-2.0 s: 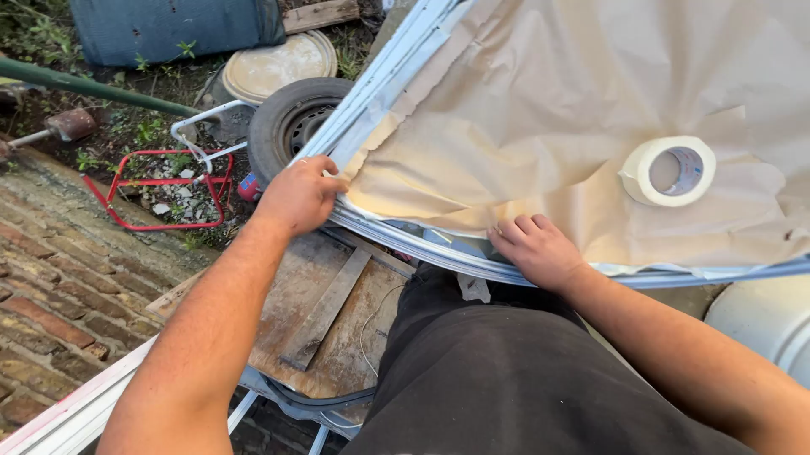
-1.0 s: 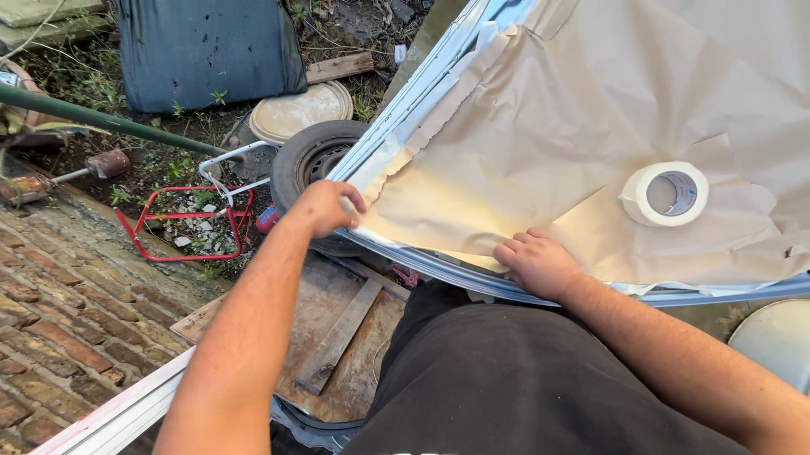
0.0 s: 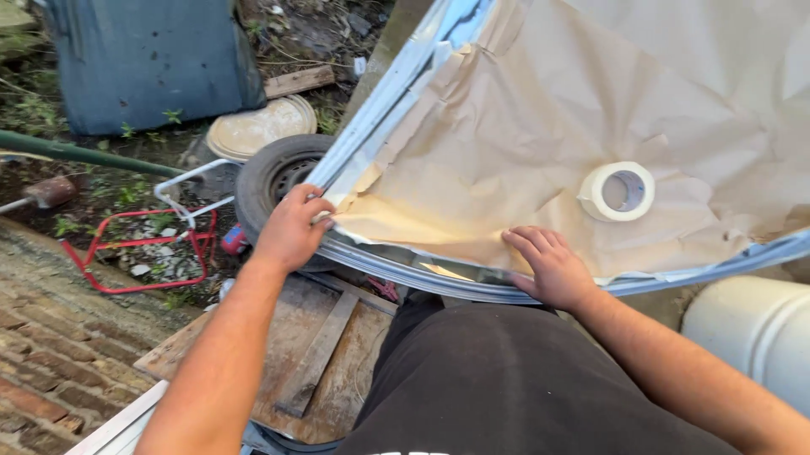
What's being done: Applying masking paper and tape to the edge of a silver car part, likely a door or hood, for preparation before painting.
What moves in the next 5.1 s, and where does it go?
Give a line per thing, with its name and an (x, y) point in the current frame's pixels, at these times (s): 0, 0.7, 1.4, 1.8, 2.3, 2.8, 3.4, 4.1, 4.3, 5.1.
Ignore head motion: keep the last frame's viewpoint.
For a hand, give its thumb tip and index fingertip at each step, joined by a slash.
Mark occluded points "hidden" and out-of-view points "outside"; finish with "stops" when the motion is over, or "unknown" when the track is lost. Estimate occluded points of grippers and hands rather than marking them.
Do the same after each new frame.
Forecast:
brown masking paper sheet: (607, 120) (624, 116) (643, 136) (659, 133) (651, 139) (677, 122) (644, 128) (598, 140) (591, 145) (587, 144)
silver car body panel: (601, 126) (628, 120) (691, 161) (691, 156) (685, 164) (705, 127) (650, 121) (584, 146) stops
left hand: (332, 225)/(331, 217) (331, 236)/(335, 235) (423, 288)/(437, 252) (439, 358)/(426, 321) (371, 331)/(357, 327) (345, 234)/(318, 233) (326, 259)/(327, 228) (335, 222)/(336, 207) (339, 215)/(337, 206) (334, 211)/(333, 196)
right hand: (511, 277)/(506, 234) (562, 287)/(554, 265) (566, 280)/(564, 270) (590, 321)/(589, 307) (567, 294)/(557, 285) (561, 296)/(555, 292) (540, 294)/(536, 292) (537, 268)/(539, 268) (538, 262)/(544, 263) (543, 259)/(542, 252)

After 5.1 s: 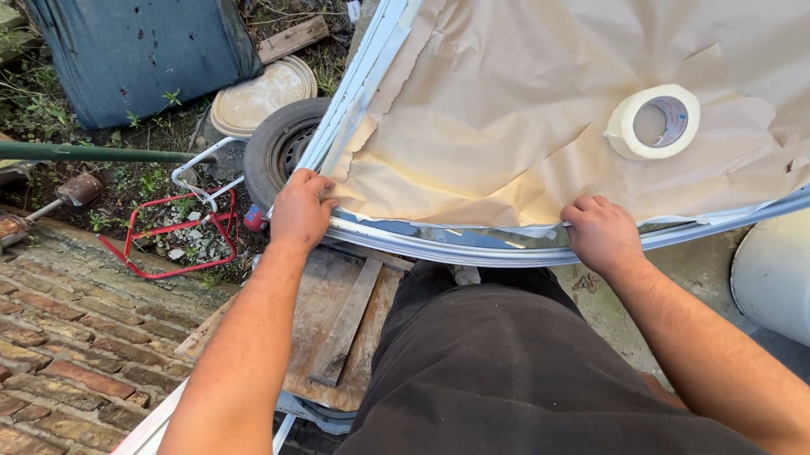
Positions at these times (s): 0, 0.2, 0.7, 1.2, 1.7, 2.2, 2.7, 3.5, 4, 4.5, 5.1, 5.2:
brown masking paper sheet: (614, 88) (609, 89) (605, 93) (611, 104) (562, 115) (565, 115) (563, 114) (536, 113) (543, 86) (558, 80) (566, 84) (569, 85)
left hand: (334, 205)/(330, 190) (330, 199)/(330, 183) (308, 190)/(308, 175) (339, 240)/(343, 222) (384, 240)/(384, 225) (392, 236)/(387, 224) (395, 234)/(392, 225) (407, 237)/(406, 224) (393, 252)/(390, 230) (314, 197)/(308, 178) (304, 179)/(314, 175) (305, 178)/(313, 174)
right hand: (572, 226)/(570, 220) (570, 224)/(569, 221) (559, 258)/(558, 213) (534, 274)/(533, 263) (528, 256)/(526, 247) (523, 250)/(525, 244) (522, 246)/(519, 241) (462, 252)/(454, 237) (486, 267)/(480, 252) (459, 235)/(451, 225) stops

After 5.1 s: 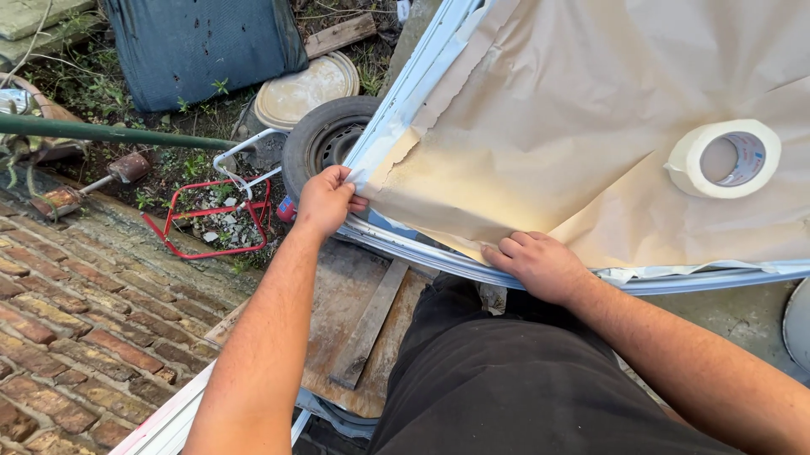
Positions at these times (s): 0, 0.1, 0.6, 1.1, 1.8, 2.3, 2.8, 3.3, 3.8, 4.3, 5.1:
brown masking paper sheet: (645, 111) (648, 112) (651, 107) (688, 93) (642, 119) (577, 126) (565, 124) (604, 135) (637, 121) stops
silver car body panel: (633, 120) (633, 120) (633, 120) (633, 120) (717, 131) (700, 128) (692, 127) (683, 144) (512, 130) stops
roll of masking tape: (724, 159) (724, 159) (724, 159) (724, 159) (724, 159) (724, 159) (724, 159) (724, 159) (673, 207) (516, 287) (449, 262)
left hand: (347, 185)/(356, 181) (348, 184)/(356, 180) (362, 194)/(343, 177) (395, 224)/(388, 190) (396, 144)/(365, 126) (401, 80)/(373, 72) (419, 42)/(411, 28) (440, 75)/(427, 29) (588, 298)/(573, 261) (488, 283)/(482, 285) (293, 264)/(293, 254)
right hand: (503, 259)/(492, 250) (505, 259)/(491, 250) (514, 255)/(510, 244) (543, 276)/(541, 233) (739, 281)/(786, 285) outside outside (801, 225)/outside (661, 258)/(682, 240) (520, 335)/(515, 265) (447, 324)/(439, 298)

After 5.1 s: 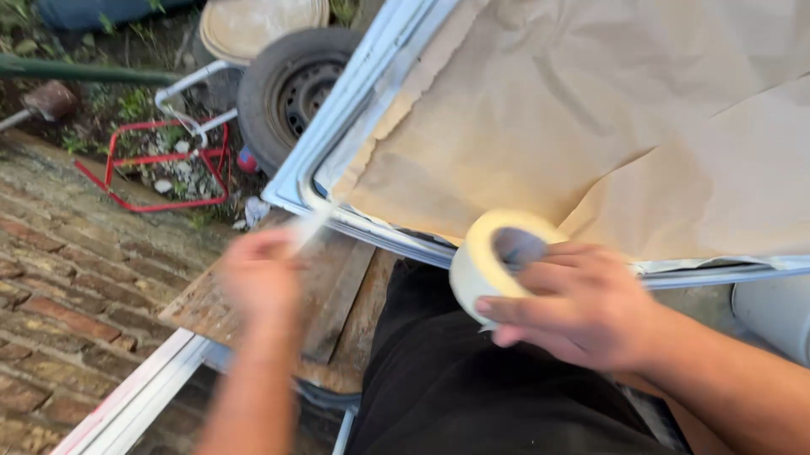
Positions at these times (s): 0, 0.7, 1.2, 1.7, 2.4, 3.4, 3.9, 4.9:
brown masking paper sheet: (620, 107) (620, 107) (568, 148) (567, 150) (564, 151) (562, 138) stops
roll of masking tape: (509, 268) (629, 88) stops
short strip of masking tape: (310, 229) (363, 282) (406, 268) (438, 228) (445, 276) (451, 220) (449, 221) (443, 216)
left hand: (283, 247)/(283, 237) (346, 278)/(327, 263) (390, 264)/(373, 251) (425, 226)/(410, 219) (422, 268)/(421, 259) (422, 217)/(420, 197) (415, 214)/(410, 189) (416, 215)/(406, 196)
right hand: (493, 336)/(484, 305) (514, 231)/(512, 209) (480, 251)/(470, 232) (471, 239)/(480, 241) (465, 270)/(472, 249) (469, 228)/(469, 213) (463, 232)/(462, 220) (462, 232)/(466, 207)

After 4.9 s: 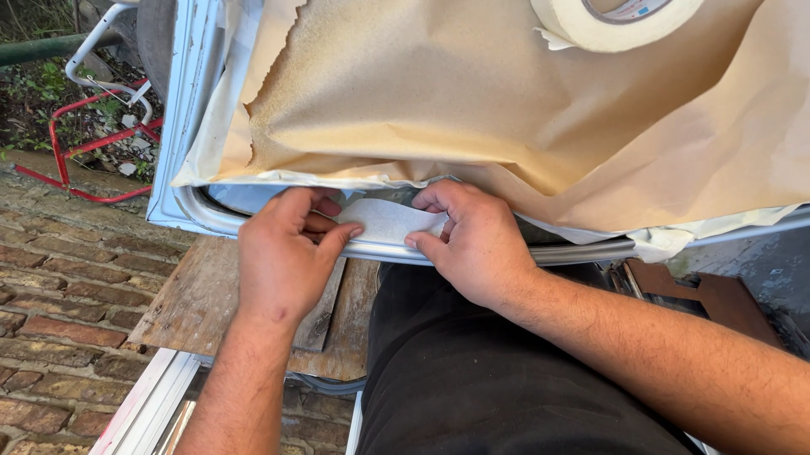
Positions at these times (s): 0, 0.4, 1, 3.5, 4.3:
brown masking paper sheet: (532, 88) (532, 88) (532, 88) outside outside
short strip of masking tape: (390, 222) (389, 222) (390, 227) (623, 412) (783, 454)
left hand: (357, 227)/(337, 207) (356, 226)/(340, 208) (356, 226)/(343, 213) outside outside
right hand: (417, 240)/(417, 205) (417, 240)/(417, 207) (419, 244)/(418, 214) (625, 439)/(619, 416) outside

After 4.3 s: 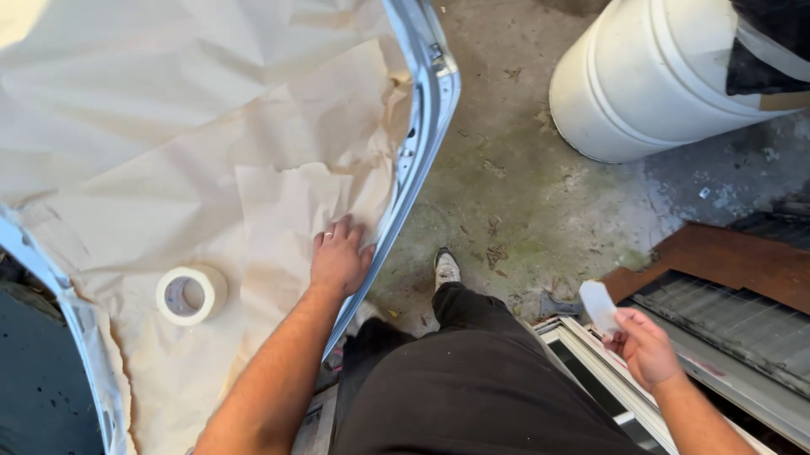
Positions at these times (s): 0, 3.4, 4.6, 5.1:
brown masking paper sheet: (202, 158) (248, 186) (248, 186) (264, 214)
short strip of masking tape: (600, 308) (480, 22) (326, 313) (332, 311)
left hand: (368, 248)/(359, 222) (471, 297)/(441, 295) (299, 369)/(303, 364) (293, 371)/(300, 367)
right hand: (622, 316)/(611, 312) (482, 9)/(476, 21) (329, 313)/(326, 307) (330, 305)/(330, 303)

